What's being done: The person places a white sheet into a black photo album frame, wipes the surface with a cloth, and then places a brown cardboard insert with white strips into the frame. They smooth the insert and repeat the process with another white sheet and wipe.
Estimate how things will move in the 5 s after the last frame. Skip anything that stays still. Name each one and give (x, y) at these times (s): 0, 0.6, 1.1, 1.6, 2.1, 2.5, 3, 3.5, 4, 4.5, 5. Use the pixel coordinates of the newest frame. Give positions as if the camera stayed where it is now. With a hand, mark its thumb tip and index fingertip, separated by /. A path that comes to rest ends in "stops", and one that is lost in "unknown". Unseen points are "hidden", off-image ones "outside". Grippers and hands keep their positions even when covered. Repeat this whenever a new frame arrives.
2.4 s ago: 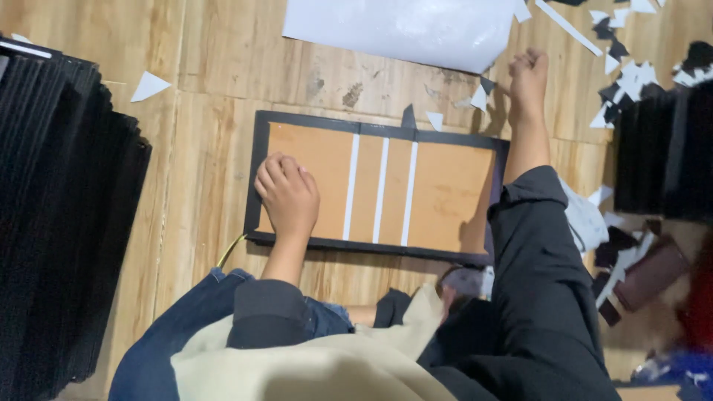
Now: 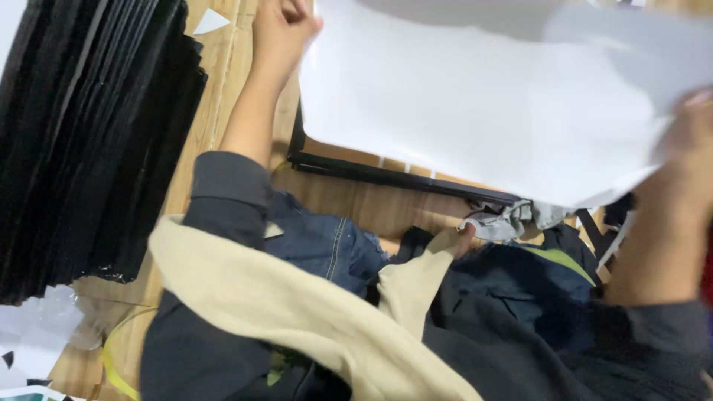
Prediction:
white paper sheet: (490, 100) (427, 125) (425, 124) (410, 127) (408, 124) (414, 123) (418, 119) (417, 121) (405, 115) stops
gray cloth: (529, 217) (529, 217) (529, 217) (529, 217) (529, 217) (529, 217) (529, 217) (529, 217) (553, 177) (534, 53) (438, 96)
left hand: (319, 23)/(304, 16) (311, 76)/(320, 53) (311, 77)/(317, 57) (311, 75)/(316, 53) (310, 74)/(315, 53) (311, 72)/(320, 52) (324, 116)/(316, 45) (438, 123)/(446, 93) (374, 86)/(354, 52) (359, 83)/(349, 58) (345, 84)/(338, 59)
right hand: (661, 103)/(666, 122) (535, 131)/(541, 109) (528, 126)/(531, 106) (528, 126)/(529, 104) (527, 120)/(527, 100) (521, 123)/(529, 100) (511, 170)/(560, 115) (516, 169)/(554, 125) (582, 166)/(598, 141) (563, 78)/(625, 36) (434, 116)/(436, 91)

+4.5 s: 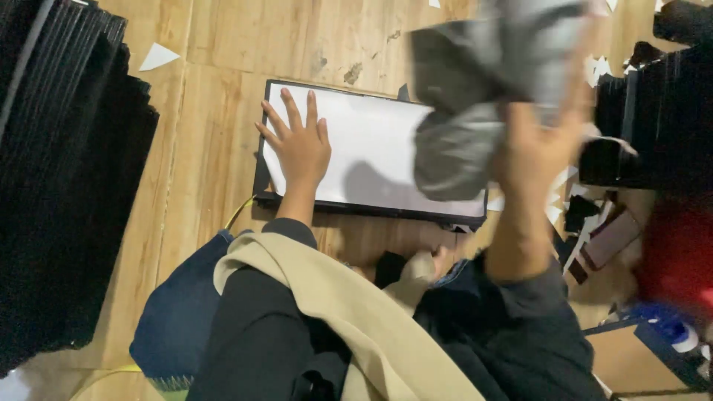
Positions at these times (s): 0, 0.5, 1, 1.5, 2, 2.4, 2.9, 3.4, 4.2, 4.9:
gray cloth: (490, 95) (402, 124) (501, 152) (429, 127) (402, 180) (406, 152) (372, 157) (378, 182) (405, 155) (331, 145)
left hand: (322, 118)/(309, 93) (307, 118)/(298, 93) (295, 120)/(282, 91) (289, 118)/(276, 89) (290, 116)/(277, 88) (290, 119)/(277, 91) (290, 119)/(276, 92) (290, 118)/(275, 92) (287, 119)/(278, 91) (266, 124)/(254, 114)
right hand: (519, 115)/(572, 77) (400, 142)/(400, 118) (502, 143)/(529, 128) (406, 123)/(413, 101) (383, 187)/(381, 158) (375, 147)/(386, 124) (357, 149)/(360, 124) (345, 177)/(355, 150) (401, 183)/(396, 156) (315, 167)/(297, 141)

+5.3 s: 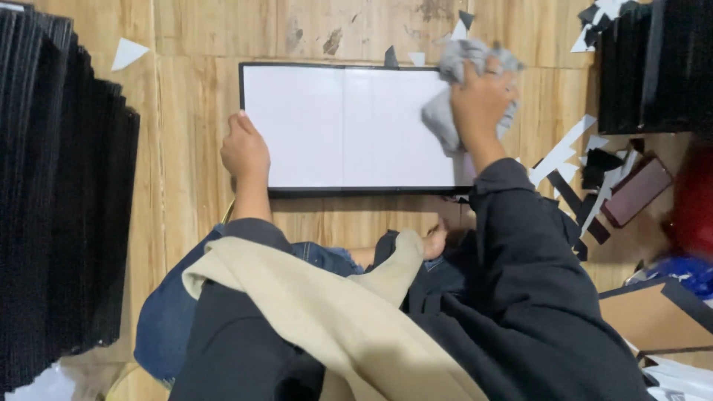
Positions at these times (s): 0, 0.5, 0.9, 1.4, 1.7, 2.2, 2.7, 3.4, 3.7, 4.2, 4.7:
gray cloth: (470, 96) (558, 150) stops
left hand: (239, 114)/(242, 122) (235, 118)/(242, 134) (240, 113)/(240, 118) (229, 92)/(279, 95) (255, 109)/(241, 102) (261, 107)/(237, 95) (249, 96)/(239, 109) (335, 115)/(300, 86) stops
right hand: (460, 85)/(466, 64) (708, 73)/outside unknown

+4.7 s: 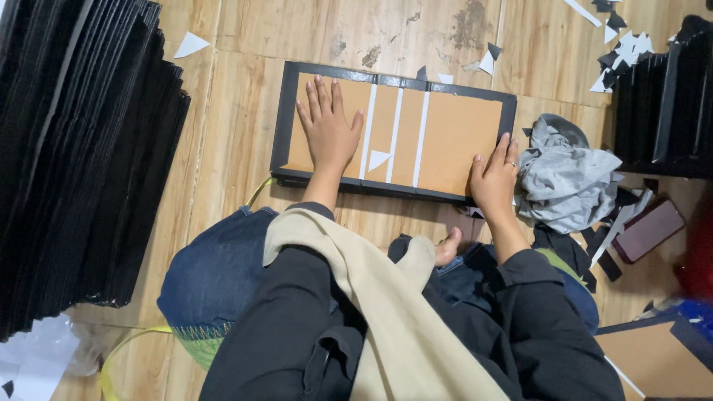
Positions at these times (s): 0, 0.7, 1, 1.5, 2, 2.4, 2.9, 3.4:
white paper sheet: hidden outside outside (446, 6) (447, 18) (449, 29) (452, 30) (449, 3)
left hand: (361, 112)/(335, 83) (360, 112)/(337, 81) (361, 113)/(339, 82) (361, 113)/(339, 81) (359, 118)/(337, 87) (357, 119)/(335, 89) (356, 119)/(337, 92) (376, 117)/(359, 82)
right hand: (477, 158)/(507, 134) (496, 52)/(513, 40) (422, 44)/(431, 28) outside unknown

